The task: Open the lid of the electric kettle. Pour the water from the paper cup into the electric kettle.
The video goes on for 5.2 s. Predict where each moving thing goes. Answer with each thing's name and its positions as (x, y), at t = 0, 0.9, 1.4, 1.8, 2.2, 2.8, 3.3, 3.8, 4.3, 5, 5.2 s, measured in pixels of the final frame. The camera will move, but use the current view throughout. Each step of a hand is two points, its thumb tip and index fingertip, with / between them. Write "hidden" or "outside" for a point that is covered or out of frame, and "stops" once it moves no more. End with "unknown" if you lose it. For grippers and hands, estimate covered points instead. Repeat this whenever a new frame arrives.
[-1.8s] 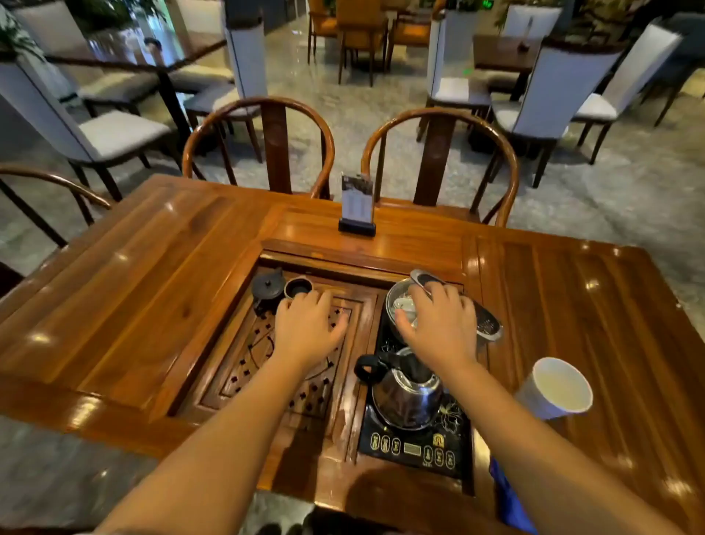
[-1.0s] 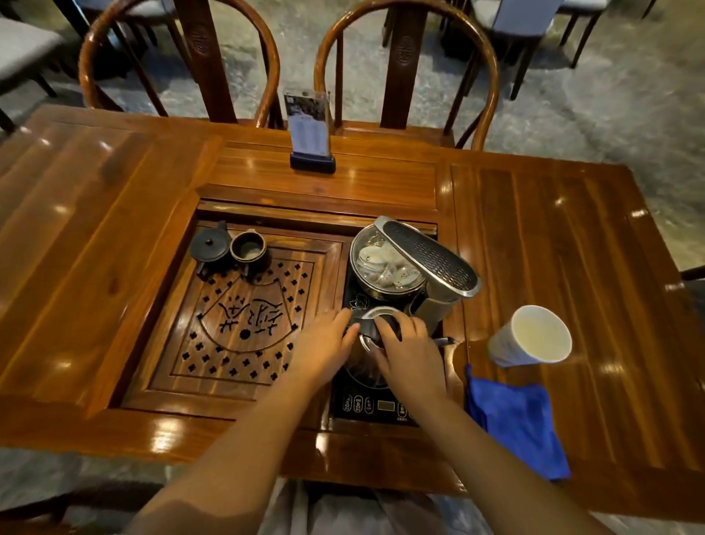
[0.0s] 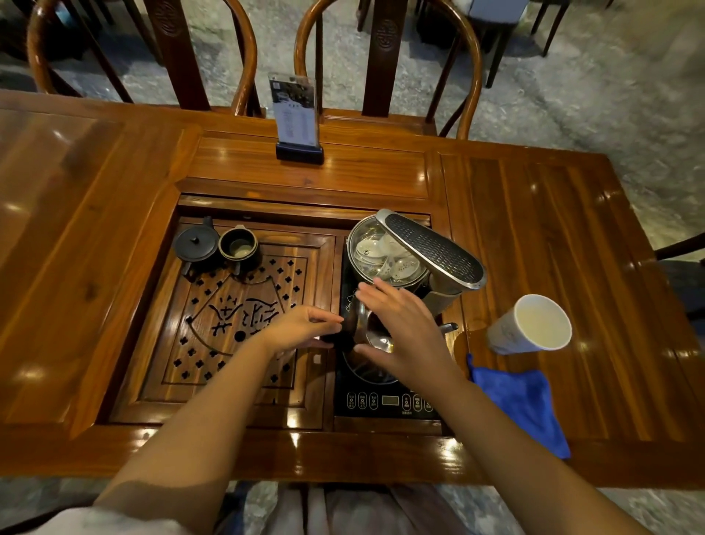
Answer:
white paper cup: (529, 327) (529, 327) (529, 327) (529, 327) (529, 327) (531, 328) (510, 335) (466, 326) (470, 323) (457, 318) (465, 321)
left hand: (338, 330)/(346, 324) (309, 333)/(317, 325) (362, 441)/(343, 399) (406, 443)/(386, 411) (379, 432)/(362, 404) (374, 431)/(356, 410) stops
right hand: (355, 345)/(357, 289) (346, 350)/(349, 318) (441, 429)/(446, 400) (517, 419)/(517, 396) (523, 369)/(540, 349) (509, 347)/(547, 319) (487, 361)/(523, 316) (472, 352)/(486, 309) (483, 341)/(487, 298) (472, 324)/(452, 290) (470, 335)/(470, 289)

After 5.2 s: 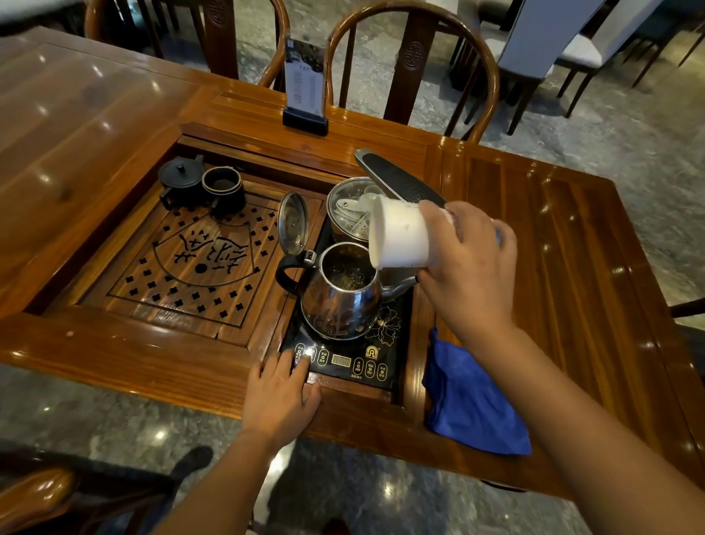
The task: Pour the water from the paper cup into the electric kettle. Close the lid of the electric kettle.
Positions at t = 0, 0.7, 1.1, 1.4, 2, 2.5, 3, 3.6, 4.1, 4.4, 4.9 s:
white paper cup: (416, 234) (518, 298) stops
left hand: (315, 382)/(304, 365) (315, 384)/(304, 365) (315, 384)/(304, 364) (314, 383)/(304, 363) (314, 384)/(303, 362) (315, 385)/(303, 362) (317, 383)/(306, 358) (317, 383)/(306, 359) (309, 314)/(300, 285) (326, 250)/(314, 245) (321, 244)/(303, 268)
right hand: (426, 268)/(428, 206) (491, 315)/(528, 298) (486, 320)/(527, 299) (483, 326)/(526, 296) (439, 358)/(438, 342) (292, 247)/(280, 204) (325, 260)/(328, 233) (343, 283)/(340, 255) (340, 291)/(331, 256) stops

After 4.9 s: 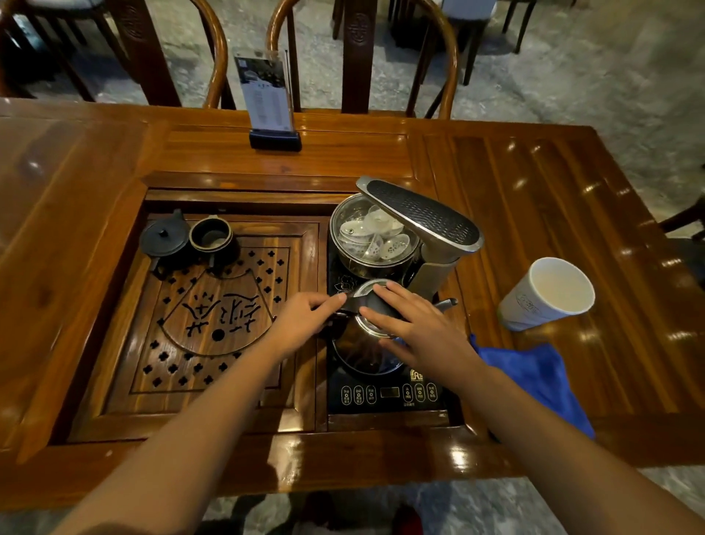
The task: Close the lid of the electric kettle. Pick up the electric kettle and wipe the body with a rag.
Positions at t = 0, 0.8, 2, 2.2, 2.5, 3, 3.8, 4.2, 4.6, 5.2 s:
stainless steel electric kettle: (371, 329) (370, 326) (513, 456) (527, 471) (522, 483) (491, 493) (503, 455) (541, 428) (578, 415) (566, 341)
blue rag: (535, 386) (535, 386) (535, 386) (535, 386) (535, 386) (511, 391) (677, 354) (630, 367) outside (688, 390)
left hand: (350, 295)/(336, 323) (334, 284)/(334, 314) (471, 481)/(432, 458) (471, 517)/(459, 489) outside (375, 511)/outside (390, 475)/(431, 501) (420, 405)/(483, 486) (459, 355)/(483, 435) (491, 344)/(524, 479)
right hand: (379, 340)/(362, 303) (378, 329)/(364, 292) outside/(630, 411) (657, 410)/(614, 376) (533, 409)/(518, 376) (529, 428)/(522, 410) outside (693, 363)/(670, 305) outside outside

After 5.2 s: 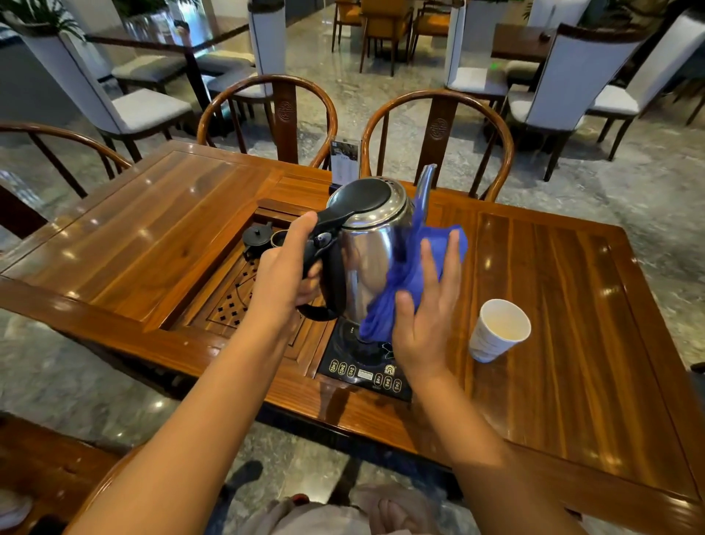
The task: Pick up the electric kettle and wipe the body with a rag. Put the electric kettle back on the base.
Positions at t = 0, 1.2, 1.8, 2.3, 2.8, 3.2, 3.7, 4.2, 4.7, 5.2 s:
stainless steel electric kettle: (370, 252) (371, 261) (350, 255) (354, 270) (360, 297) (371, 313) (373, 314) (365, 320) (356, 335) (369, 342)
blue rag: (413, 281) (406, 292) (391, 272) (399, 321) (449, 371) (470, 412) (476, 415) stops
left hand: (314, 214)/(322, 261) (313, 219)/(317, 270) (292, 223)/(298, 276) (287, 229)/(295, 275) (292, 263)/(301, 299) (306, 282)/(318, 322) (310, 284)/(321, 319) (314, 287)/(314, 313) (318, 295)/(315, 331) (329, 305)/(326, 339)
right hand: (408, 270)/(425, 224) (406, 281)/(436, 249) (374, 310)/(387, 263) (410, 347)/(404, 321) (463, 412)/(458, 381) (482, 462)/(473, 430) (460, 431)/(466, 418) (450, 325)/(461, 287) (343, 338)/(333, 276) (359, 356)/(334, 282)

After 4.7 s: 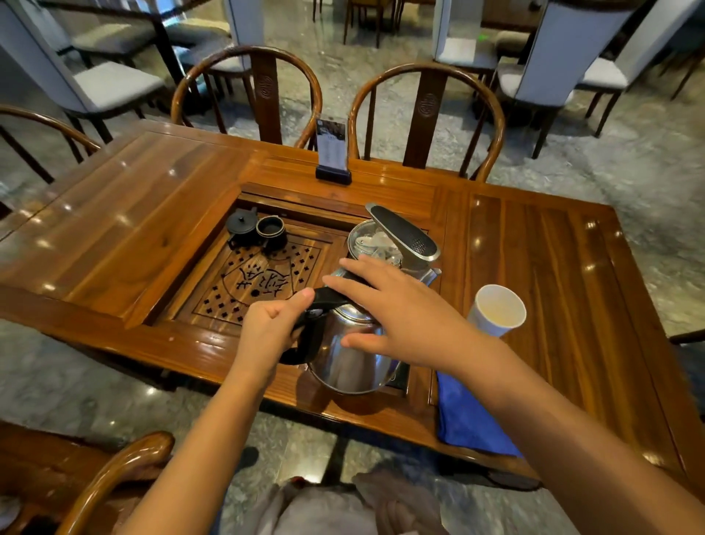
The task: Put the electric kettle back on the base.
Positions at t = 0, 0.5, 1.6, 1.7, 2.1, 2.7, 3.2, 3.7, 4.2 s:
stainless steel electric kettle: (352, 336) (367, 344) (355, 299) (355, 301) (352, 297) (345, 292) stops
left hand: (310, 293)/(308, 329) (323, 304)/(320, 338) (322, 296)/(332, 290) (323, 298)/(333, 292) (322, 295)/(332, 288) (313, 293)/(322, 287) (319, 289)/(327, 284) (319, 289)/(326, 284) (307, 274)/(310, 272)
right hand: (339, 337)/(326, 271) (356, 355)/(327, 277) (351, 316)/(351, 269) (349, 319)/(352, 272) (346, 318)/(353, 271) (335, 312)/(341, 266) (339, 308)/(347, 263) (347, 302)/(355, 282) (340, 278)/(349, 270)

